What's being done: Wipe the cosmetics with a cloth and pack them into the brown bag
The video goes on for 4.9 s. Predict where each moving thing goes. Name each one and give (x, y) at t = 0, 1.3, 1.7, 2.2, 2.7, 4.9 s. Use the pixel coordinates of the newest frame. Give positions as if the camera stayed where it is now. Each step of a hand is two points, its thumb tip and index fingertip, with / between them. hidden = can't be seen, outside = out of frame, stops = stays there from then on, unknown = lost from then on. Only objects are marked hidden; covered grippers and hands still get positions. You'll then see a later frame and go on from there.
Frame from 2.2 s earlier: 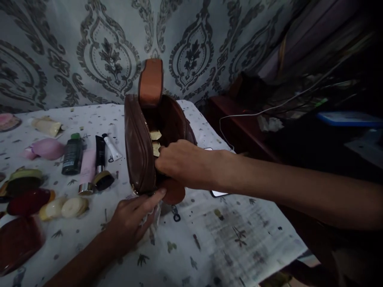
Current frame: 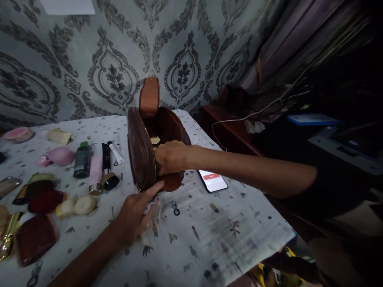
white cloth: (153, 209) (150, 210) (150, 209) (150, 205) (132, 231) (19, 281)
left hand: (157, 201)/(164, 180) (157, 201)/(162, 179) (157, 202)/(162, 180) (157, 202)/(160, 177) (139, 227)/(148, 207) (27, 274)/(46, 262)
right hand: (158, 173)/(156, 160) (166, 164)/(164, 163) (165, 168)/(164, 166) (177, 173)/(171, 169) (217, 204)/(202, 192) unknown

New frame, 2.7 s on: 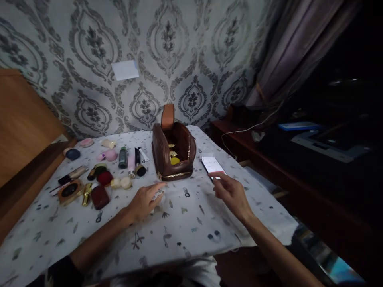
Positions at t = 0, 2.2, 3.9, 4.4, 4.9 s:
white cloth: (157, 196) (98, 210) (71, 149) (77, 150) (84, 171)
round pink powder jar: (86, 143) (86, 143) (72, 142) (76, 143) (91, 157)
navy makeup brush with cream handle: (72, 154) (72, 154) (72, 154) (89, 160) (89, 159)
left hand: (162, 193)/(167, 184) (103, 206)/(109, 206) (74, 138)/(73, 141) (76, 137)/(81, 141) (80, 148)/(92, 151)

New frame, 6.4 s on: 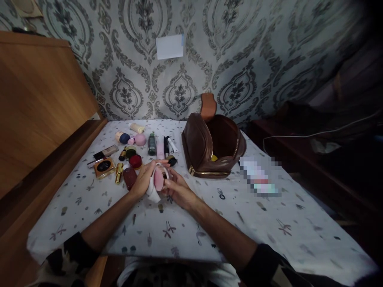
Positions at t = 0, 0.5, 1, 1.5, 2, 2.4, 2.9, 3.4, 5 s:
white cloth: (153, 190) (154, 186) (145, 184) (143, 188) (151, 180) (158, 174) (150, 172) (166, 170) hidden
round pink powder jar: (160, 179) (163, 176) (161, 179) (159, 183) (165, 174) (165, 174) (163, 179) (167, 180) (162, 186)
left hand: (156, 160)/(167, 162) (157, 163)/(159, 164) (147, 155)/(151, 161) (154, 158)/(162, 168) unknown
right hand: (165, 180)/(160, 170) (164, 177)/(158, 178) (164, 175)/(159, 179) (163, 181)/(157, 183) (168, 172)/(166, 171) (169, 168)/(165, 176) (163, 179)/(157, 179) (167, 173)/(160, 175) (166, 184)/(158, 175)

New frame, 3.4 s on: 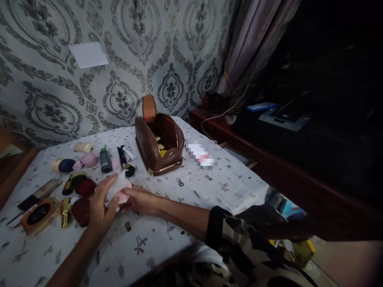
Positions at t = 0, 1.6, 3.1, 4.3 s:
white cloth: (118, 185) hidden (99, 192) (108, 187)
round pink powder jar: (123, 195) (116, 205) (115, 196) (118, 192)
right hand: (118, 188)/(115, 193) (116, 201)/(111, 194) (115, 199)/(113, 193) (118, 196)/(117, 190)

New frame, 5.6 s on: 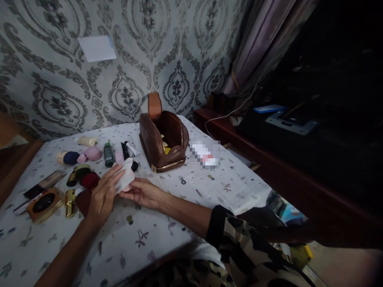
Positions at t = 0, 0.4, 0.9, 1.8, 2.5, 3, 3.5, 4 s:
white cloth: (125, 175) (134, 175) (133, 175) (121, 176) (119, 179) (120, 182) (110, 201) (117, 195)
round pink powder jar: (126, 188) hidden hidden (129, 175) (133, 171) (131, 179) (122, 185) (127, 175)
left hand: (115, 185)/(125, 171) (126, 188)/(133, 176) (126, 188)/(132, 176) (121, 184)/(120, 166) (118, 180)/(123, 174) (118, 184)/(125, 171) (113, 177)/(122, 171) (120, 182)/(118, 171)
right hand: (125, 180)/(124, 181) (134, 169)/(130, 171) (138, 167)/(132, 168) (128, 179)/(127, 167) (125, 180)/(131, 164) (121, 188)/(123, 174) (118, 202)/(122, 163) (124, 189)/(129, 164)

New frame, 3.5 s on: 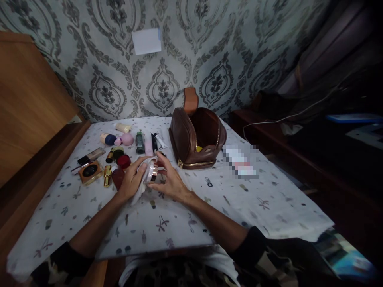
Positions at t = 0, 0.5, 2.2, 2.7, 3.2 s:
white cloth: (141, 183) (147, 180) (148, 183) (153, 181) (152, 184)
round pink powder jar: (153, 171) (157, 164) (157, 164) (194, 137) (205, 111)
left hand: (147, 162)/(153, 159) (152, 169)/(150, 158) (151, 165)/(151, 162) (158, 168)/(157, 169) (160, 169)/(158, 169)
right hand: (148, 186)/(155, 152) (154, 176)/(161, 154) (155, 173)/(165, 150) (223, 129)/(207, 132) (219, 102)/(216, 111)

